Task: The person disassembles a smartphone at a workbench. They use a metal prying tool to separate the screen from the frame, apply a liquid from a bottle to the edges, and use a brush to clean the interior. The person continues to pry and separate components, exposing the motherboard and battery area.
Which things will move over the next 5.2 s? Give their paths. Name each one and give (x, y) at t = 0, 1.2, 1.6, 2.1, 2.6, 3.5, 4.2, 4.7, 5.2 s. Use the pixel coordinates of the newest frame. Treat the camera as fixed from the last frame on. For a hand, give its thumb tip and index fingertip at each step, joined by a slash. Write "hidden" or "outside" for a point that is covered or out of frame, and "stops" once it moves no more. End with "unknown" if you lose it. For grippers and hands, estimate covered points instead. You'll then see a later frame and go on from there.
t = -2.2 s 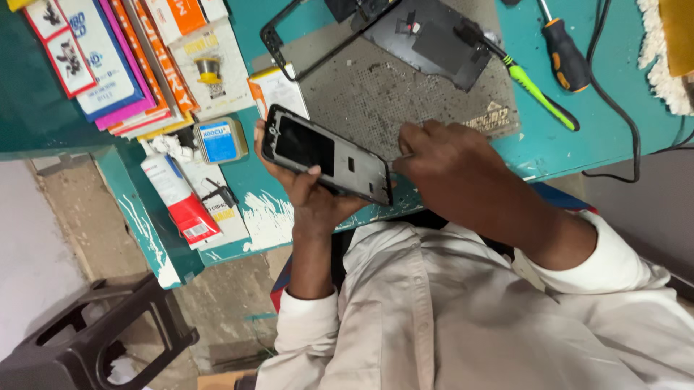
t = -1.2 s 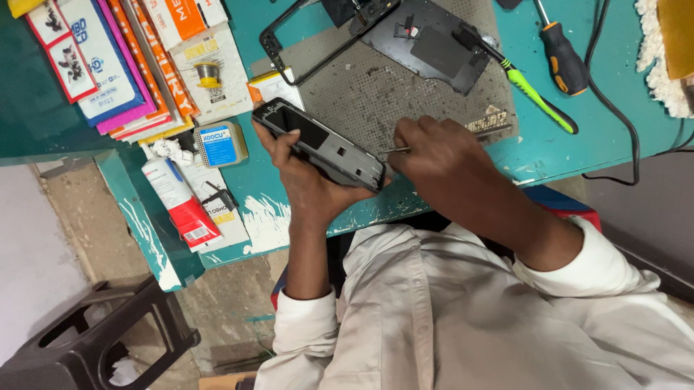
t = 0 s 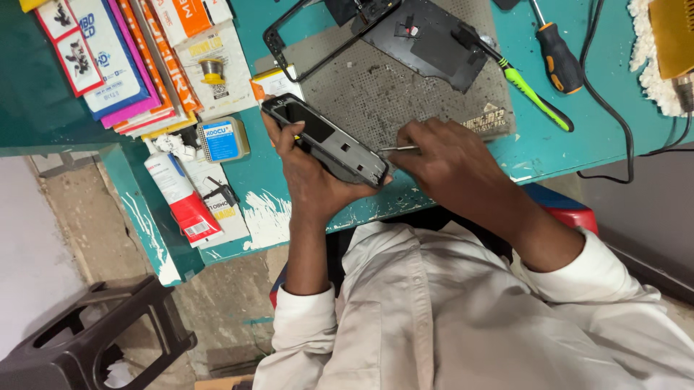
smartphone chassis with silver plate: (326, 140) (379, 164) stops
thin metal prying tool: (439, 145) (432, 94) (432, 92) (431, 92) (432, 94) (430, 98) (430, 98) (454, 127) (474, 162)
left hand: (388, 178)/(300, 121) (416, 223)/(368, 138) stops
right hand: (415, 171)/(392, 156) (400, 115)/(382, 98) (398, 113)/(381, 96) (397, 114)/(381, 95) (401, 115)/(382, 97) (388, 118)/(377, 95) (394, 120)/(381, 99) (411, 155)/(399, 130) (429, 190)/(416, 164)

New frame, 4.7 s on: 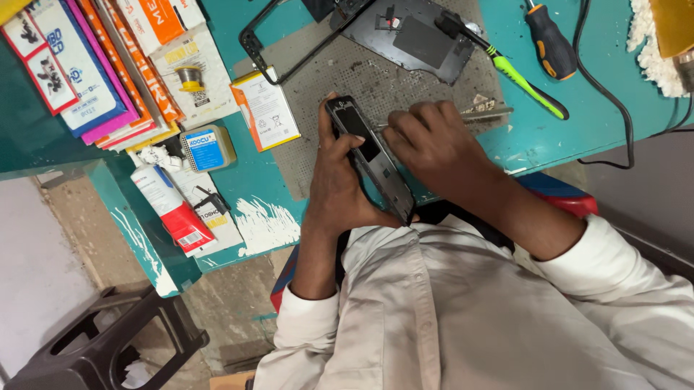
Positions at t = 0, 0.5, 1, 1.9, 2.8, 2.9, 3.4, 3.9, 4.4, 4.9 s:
smartphone chassis with silver plate: (371, 158) (370, 159) (368, 159) (371, 157) (370, 158) (368, 158) (335, 170) (368, 157) (372, 185) (383, 183)
thin metal prying tool: (447, 119) (470, 154) (472, 161) hidden (485, 185) (483, 189) (430, 124) stops
green and black toothbrush: (507, 68) (507, 68) (507, 68) (507, 68) (507, 68) (507, 68) (507, 68) (500, 16) (437, 88) (427, 89)
left hand: (413, 221)/(357, 135) (415, 220)/(355, 133) (411, 220)/(351, 135) (409, 218)/(356, 134) (413, 217)/(356, 137) (411, 217)/(354, 138) (398, 222)/(303, 164) (320, 132)/(317, 74) (428, 241)/(337, 173) (425, 225)/(364, 177)
right hand: (403, 151)/(389, 126) (425, 185)/(409, 160) (423, 192)/(409, 165) (387, 126)/(374, 105) (440, 216)/(423, 190) (441, 218)/(423, 193) (413, 104)/(407, 91) (503, 34)/(502, 7) (400, 88)/(414, 102) (374, 95)/(402, 94)

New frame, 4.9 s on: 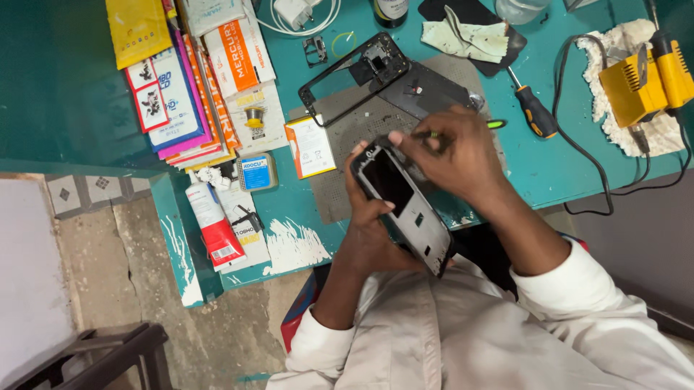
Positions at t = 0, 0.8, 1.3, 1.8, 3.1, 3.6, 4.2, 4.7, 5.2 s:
smartphone chassis with silver plate: (402, 209) (346, 182) (339, 190) (339, 198) (386, 217) (408, 222) (398, 202) (348, 180) (368, 177)
green and black toothbrush: (442, 133) (506, 174) (479, 183) (497, 183) (478, 156) (461, 143) (451, 162) (512, 146) (502, 108)
left hand: (437, 253)/(389, 199) (421, 215)/(322, 189) (410, 232)/(311, 203) (313, 231)/(370, 179) (355, 234)/(323, 161) (442, 255)/(395, 226) (450, 246)/(374, 202) (424, 204)/(325, 189) (433, 204)/(343, 183)
right hand: (398, 137)/(419, 140) (464, 181)/(478, 187) (438, 198)/(453, 198) (459, 175)/(469, 182) (434, 160)/(453, 164) (405, 144)/(432, 149) (412, 161)/(435, 172) (489, 147)/(491, 146) (442, 178)/(428, 160)

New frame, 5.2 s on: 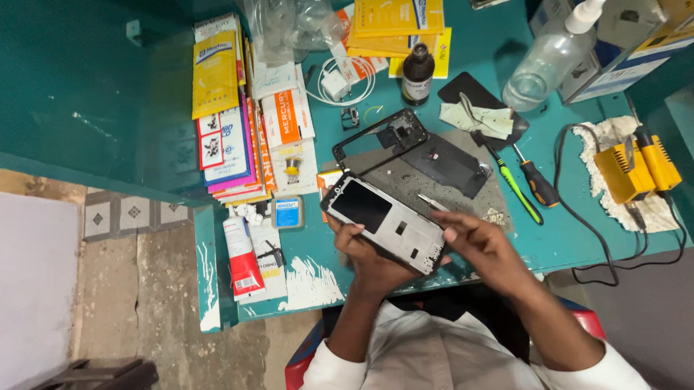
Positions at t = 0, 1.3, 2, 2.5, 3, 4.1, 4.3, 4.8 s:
smartphone chassis with silver plate: (385, 224) (391, 247) (371, 255) (373, 262) (374, 259) (382, 246) (408, 247) (421, 260)
left hand: (443, 257)/(362, 227) (401, 246)/(376, 220) (381, 259)/(342, 223) (387, 268)/(354, 237) (389, 263)/(357, 234) (397, 263)/(365, 206) (327, 300)/(376, 207) (384, 305)/(405, 202)
right hand: (452, 234)/(440, 216) (443, 235)/(439, 208) (436, 256)/(432, 222) (442, 247)/(433, 233) (439, 242)/(434, 228) (437, 231)/(426, 221) (447, 213)/(434, 210) (435, 200)/(423, 192)

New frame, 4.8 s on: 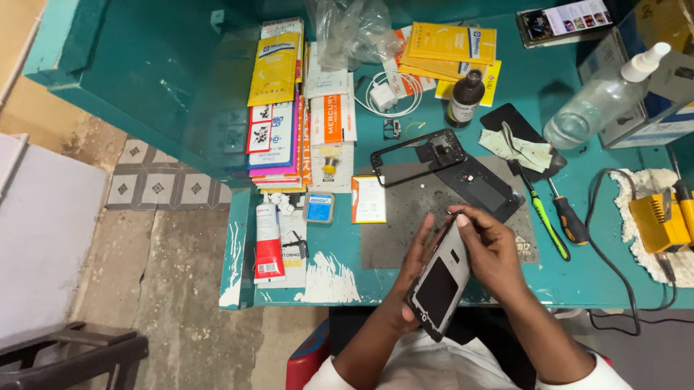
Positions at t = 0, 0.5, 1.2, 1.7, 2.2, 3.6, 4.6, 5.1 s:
smartphone chassis with silver plate: (439, 276) (442, 288) (390, 276) (390, 278) (397, 252) (401, 231) (402, 233) (409, 241)
brown bottle with label: (465, 99) (465, 99) (465, 99) (501, 133) (521, 237) (538, 251) (556, 269) (542, 253)
left hand: (403, 311)/(431, 218) (442, 353)/(423, 223) (389, 321)/(374, 233) (382, 325)/(373, 237) (392, 299)/(374, 213) (410, 297)/(369, 203) (414, 298)/(369, 205) (415, 312)/(379, 209)
right hand: (459, 221)/(449, 212) (435, 223)/(425, 209) (429, 105)/(494, 51) (485, 137)/(508, 102) (502, 254)/(512, 205) (536, 272)/(536, 265) (536, 294)/(541, 307) (529, 277)/(531, 285)

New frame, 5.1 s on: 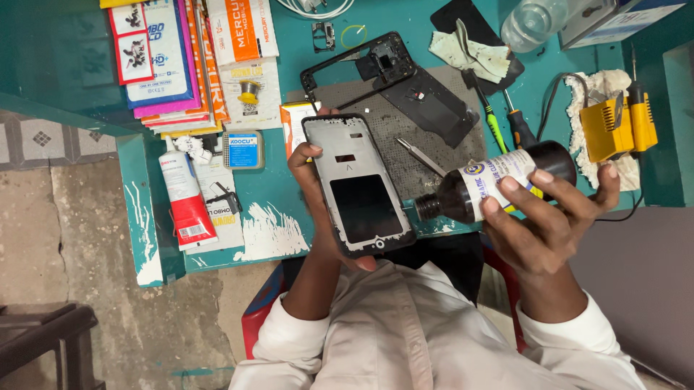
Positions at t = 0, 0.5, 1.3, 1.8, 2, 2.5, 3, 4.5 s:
smartphone chassis with silver plate: (358, 184) (366, 194) (379, 210) (383, 221) (384, 226) (388, 234) (389, 241) (369, 174)
brown bottle with label: (500, 182) (498, 174) (499, 163) (501, 156) (503, 153) (502, 147) (496, 137) outside
left hand: (370, 263)/(319, 149) (375, 278)/(327, 156) (381, 292)/(341, 174) (380, 302)/(347, 180) (380, 304)/(350, 188) (380, 317)/(353, 193) (377, 321)/(353, 202) (403, 224)/(358, 143)
right hand: (483, 204)/(485, 213) (479, 193)/(482, 200) (482, 180)/(483, 186) (484, 173)/(484, 178) (483, 171)/(483, 177) (483, 162)/(481, 165) (483, 151)/(477, 154) (419, 159)/(433, 147)

